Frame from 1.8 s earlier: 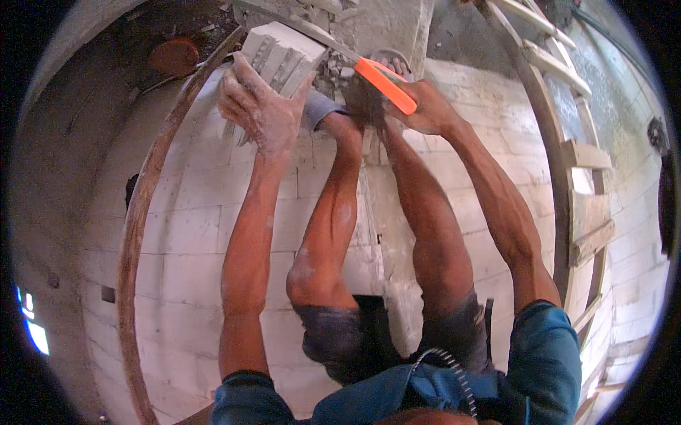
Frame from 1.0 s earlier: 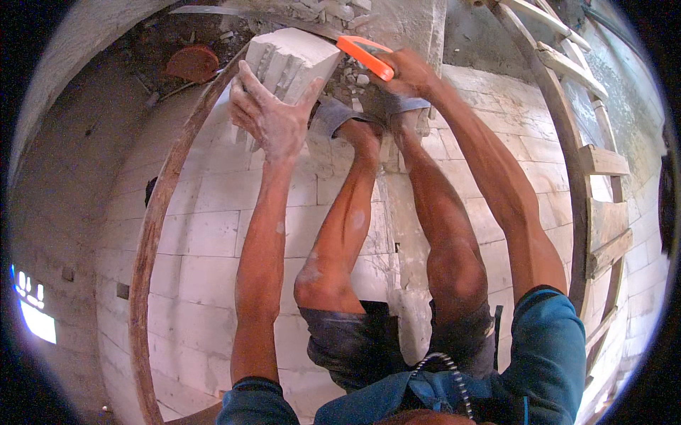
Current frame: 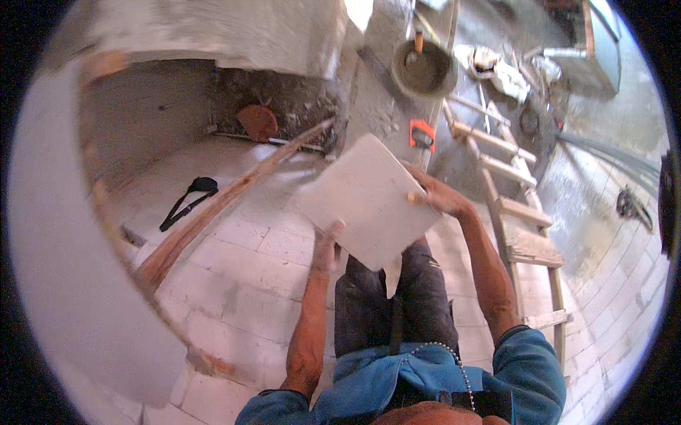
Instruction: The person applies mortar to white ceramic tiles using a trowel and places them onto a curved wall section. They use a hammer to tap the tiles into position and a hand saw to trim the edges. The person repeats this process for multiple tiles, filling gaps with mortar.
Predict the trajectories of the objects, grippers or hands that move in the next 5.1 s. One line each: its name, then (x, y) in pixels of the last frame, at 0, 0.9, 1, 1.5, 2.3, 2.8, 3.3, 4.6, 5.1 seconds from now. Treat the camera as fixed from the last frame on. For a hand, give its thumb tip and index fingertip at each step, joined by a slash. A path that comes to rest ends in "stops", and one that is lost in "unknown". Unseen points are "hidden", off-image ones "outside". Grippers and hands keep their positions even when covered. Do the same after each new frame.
white concrete block: (369, 202) hidden outside outside (153, 372) (157, 364) (161, 361) (171, 378) (175, 374)
left hand: (341, 225)/(331, 211) outside/(176, 420) outside/(163, 414) (183, 423)/(175, 397) (189, 369)/(188, 349) (193, 364)/(192, 343) (195, 358)/(196, 339) (194, 369)/(190, 361) (204, 368)/(201, 348)

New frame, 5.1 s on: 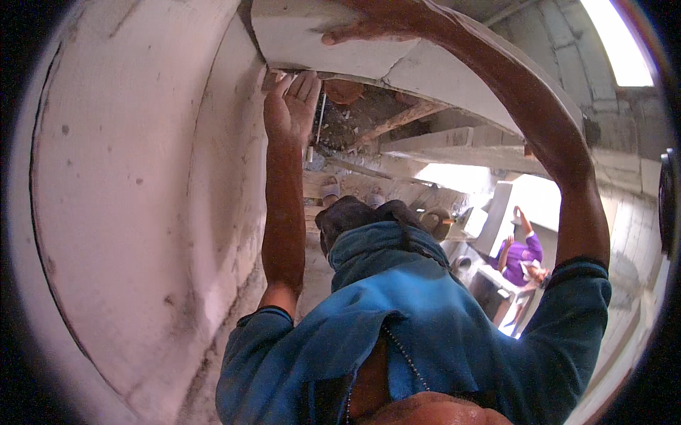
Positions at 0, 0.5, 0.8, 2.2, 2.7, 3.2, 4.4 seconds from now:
white concrete block: (325, 38) (349, 39) (339, 48) (374, 34) (344, 33) (347, 36) (360, 45)
left hand: (295, 73)/(301, 68) (330, 72)/(320, 58) (327, 86)/(315, 65) (368, 28)/(338, 14) (323, 87)/(317, 80) (308, 60)/(281, 57) (420, 77)/(372, 62)
right hand: (338, 40)/outside (348, 37)/outside (332, 42)/outside outside (342, 25)/outside (334, 32)/outside (323, 2)/outside

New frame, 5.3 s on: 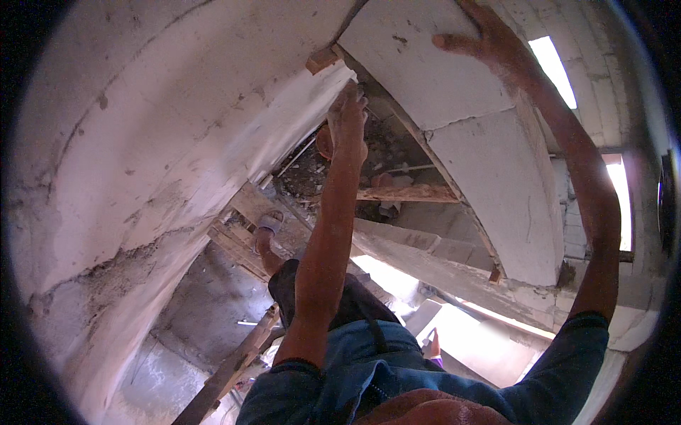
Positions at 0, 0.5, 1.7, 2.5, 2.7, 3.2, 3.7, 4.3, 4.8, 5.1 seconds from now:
white concrete block: (426, 64) (415, 63) (431, 42) (426, 34) (437, 30) (521, 17) (529, 234) (394, 321) (368, 286) (340, 259)
left hand: (355, 89)/(353, 88) (352, 122)/(346, 79) (305, 145)/(301, 148) (282, 174)/(284, 182) (285, 176)/(285, 183) (293, 188)/(289, 185) (388, 254)/(399, 243) (379, 281)/(385, 273) (368, 277)/(368, 269) (329, 254)/(329, 246)
right hand: (434, 43)/outside (424, 50)/outside (435, 54)/outside (430, 50)/outside (440, 42)/outside (609, 88)/(612, 42) (541, 319)/(543, 297) (418, 348)/(423, 330) (375, 319)/(379, 303) (343, 289)/(348, 275)

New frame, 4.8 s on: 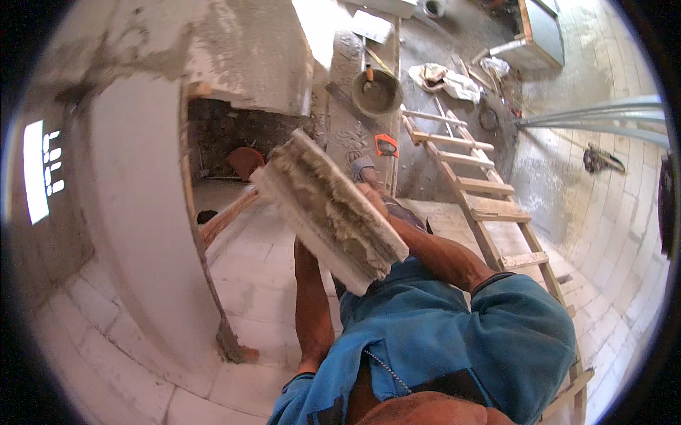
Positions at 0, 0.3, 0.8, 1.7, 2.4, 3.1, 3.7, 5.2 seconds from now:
white concrete block: (330, 210) (325, 219) (333, 193) (337, 166) (333, 169) (341, 176) (348, 166) (324, 155)
pointed mortar trowel: (368, 82) (368, 82) hidden hidden hidden (376, 107) hidden (369, 105)
left hand: (323, 204)/(316, 196) (327, 232)/(322, 226) (331, 223)/(326, 222) (330, 161)/(321, 157) (323, 162)/(314, 159) (335, 183)/(327, 180) (342, 187)/(335, 185) (343, 180)/(335, 179)
right hand: (359, 189)/(339, 197) (350, 193)/(334, 197) (357, 165)/(348, 172) (375, 82)/(372, 77) (371, 82)/(370, 76) (406, 119)/(400, 115) (368, 159)/(368, 152) (389, 106)/(391, 109)

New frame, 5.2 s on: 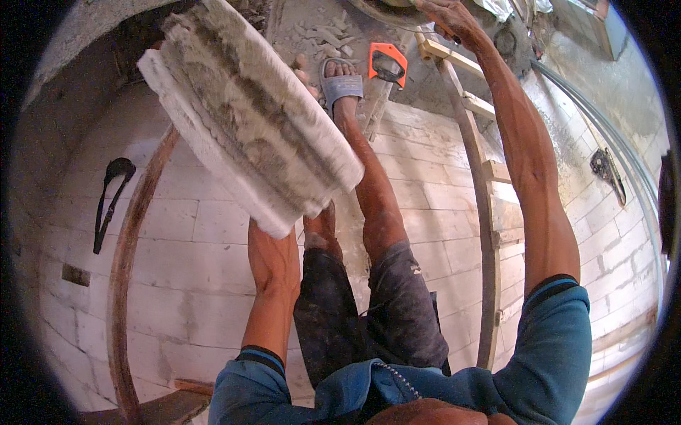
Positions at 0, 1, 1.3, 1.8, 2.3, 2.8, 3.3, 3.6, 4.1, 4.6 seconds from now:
white concrete block: (251, 115) (268, 293) (217, 354) (225, 353) (233, 338) (235, 349) (241, 349) (237, 327) (235, 171) (262, 77)
pointed mortar trowel: (402, 6) outside outside outside outside outside outside outside (455, 9) outside
left hand: (296, 192)/(278, 166) (230, 323)/(246, 283) (238, 356)/(233, 338) (244, 354)/(226, 341) (253, 339)/(240, 320) (251, 349)/(239, 332) (250, 349)/(244, 332) (228, 343)/(230, 312) (261, 199)/(177, 194) (281, 114)/(200, 102)
right hand: (423, 6)/(420, 10) (500, 417)/(520, 404) outside outside outside outside outside outside (478, 44)/(480, 39) (397, 15)/(409, 20)

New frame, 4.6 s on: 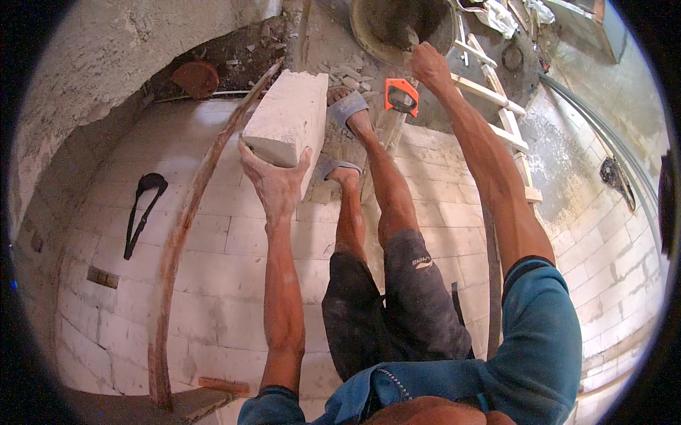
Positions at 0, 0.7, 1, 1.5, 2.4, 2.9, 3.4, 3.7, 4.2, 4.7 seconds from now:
white concrete block: (289, 122) (307, 94) (323, 76) (311, 107) (297, 109) (300, 93) (313, 93) (300, 112) (304, 111) (294, 111)
pointed mortar trowel: (406, 34) (398, 51) (368, 81) (391, 72) (393, 39) (387, 53) (369, 116) (418, 138) (345, 142) (425, 36)
left hand: (306, 153)/(237, 142) (318, 134)/(255, 105) (337, 120)/(267, 82) (325, 144)/(249, 107) (310, 150)/(240, 126) (313, 136)/(244, 103) (331, 117)/(251, 89) (260, 128)/(260, 128) (277, 153)/(296, 141) (255, 153)/(284, 141)
right hand: (403, 52)/(414, 55) (425, 88)/(421, 80) (403, 138)/(406, 113) (428, 122)/(427, 99) (403, 54)/(405, 53) (416, 107)/(414, 91) (407, 179)/(411, 153) (418, 203)/(427, 181) (374, 208)/(375, 183) (423, 63)/(429, 60)

